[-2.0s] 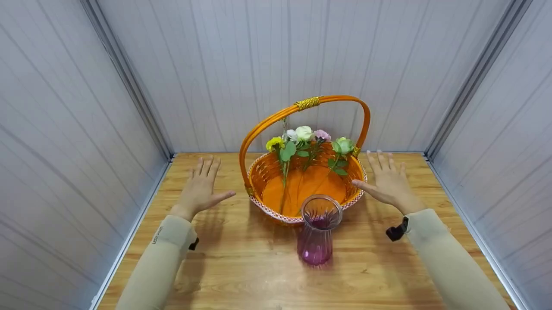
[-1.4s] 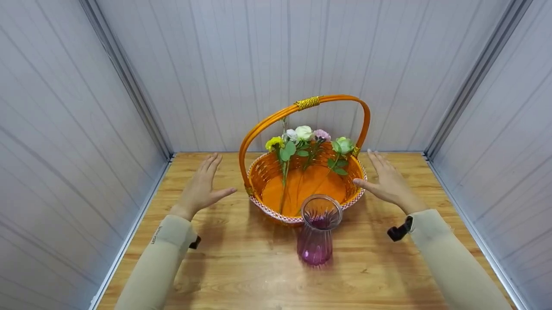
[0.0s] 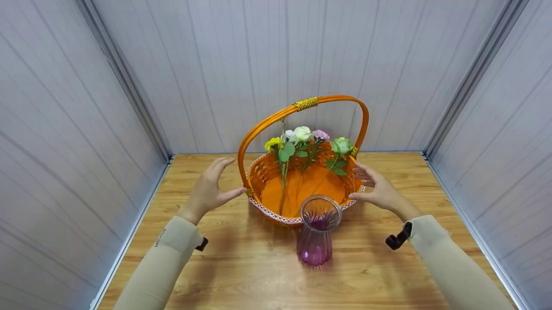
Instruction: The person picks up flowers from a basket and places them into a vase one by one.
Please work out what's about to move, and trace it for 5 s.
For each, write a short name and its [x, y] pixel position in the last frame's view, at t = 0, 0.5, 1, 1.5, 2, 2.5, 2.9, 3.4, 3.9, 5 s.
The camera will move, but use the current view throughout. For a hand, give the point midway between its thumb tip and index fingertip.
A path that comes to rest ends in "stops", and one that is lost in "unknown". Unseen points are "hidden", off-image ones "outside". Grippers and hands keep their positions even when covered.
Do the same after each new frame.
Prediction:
left hand: [238, 173] [246, 179] [254, 185] [263, 193] [270, 202] [276, 209] [280, 211] [286, 216] stops
right hand: [349, 177] [341, 188] [335, 199] [329, 209] [325, 217] [321, 220] [317, 222] [316, 222] [317, 222] [330, 219]

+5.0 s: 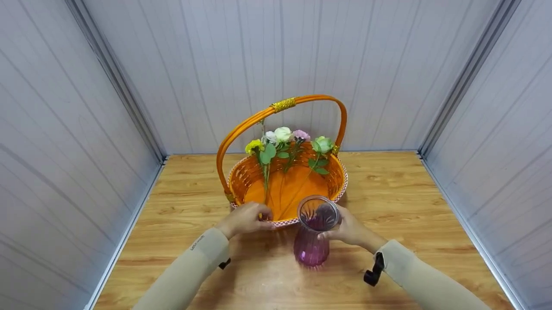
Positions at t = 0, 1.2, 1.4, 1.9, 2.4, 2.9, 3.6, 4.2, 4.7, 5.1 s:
left hand: [271, 223] [272, 224] [272, 224] [272, 224] [281, 214] [296, 196] [307, 181] [312, 173] [311, 174] [305, 177]
right hand: [313, 220] [339, 212] [344, 211] [349, 207] stops

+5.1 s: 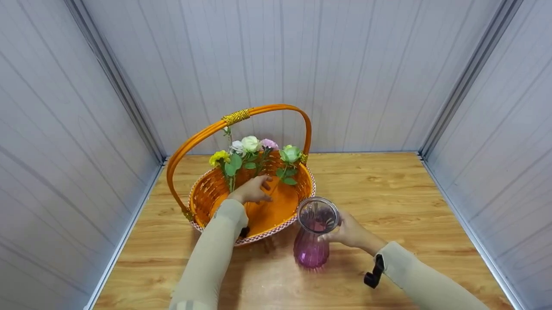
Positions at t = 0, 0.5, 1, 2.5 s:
pale green rose: [285, 169] [285, 169] [284, 166] [256, 160]
left hand: [271, 188] [269, 191] [268, 191] [257, 166]

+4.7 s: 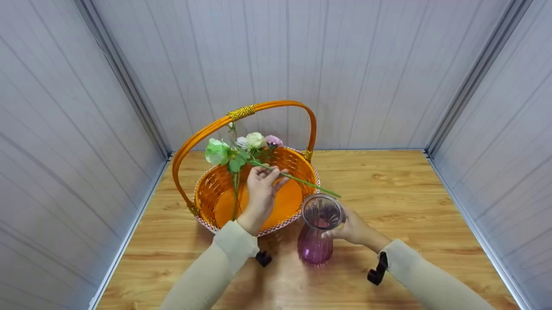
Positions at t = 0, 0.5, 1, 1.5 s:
pale green rose: [258, 164] [266, 170] [265, 159] [257, 153]
left hand: [271, 166] [286, 173] [280, 163] [273, 158]

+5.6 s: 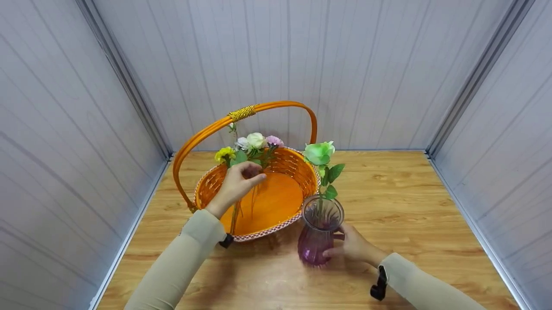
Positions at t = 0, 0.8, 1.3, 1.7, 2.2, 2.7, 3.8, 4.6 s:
left hand: [262, 171] [260, 163] [264, 157] [262, 161] [260, 169] [257, 176] [260, 184] [265, 178]

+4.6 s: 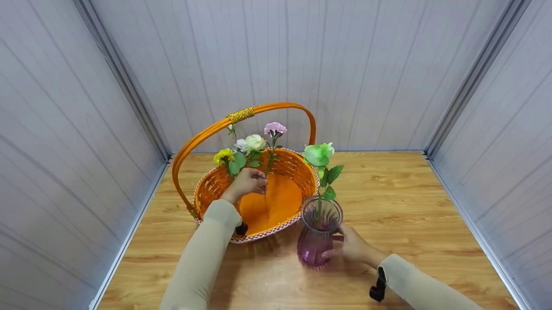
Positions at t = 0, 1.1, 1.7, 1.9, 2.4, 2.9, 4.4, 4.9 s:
pink carnation: [271, 162] [267, 162] [261, 164] [262, 165] [269, 173] [257, 163] [291, 160] [303, 163]
left hand: [264, 179] [268, 179] [276, 180] [279, 181] [287, 183] [277, 176] [301, 185] [305, 188]

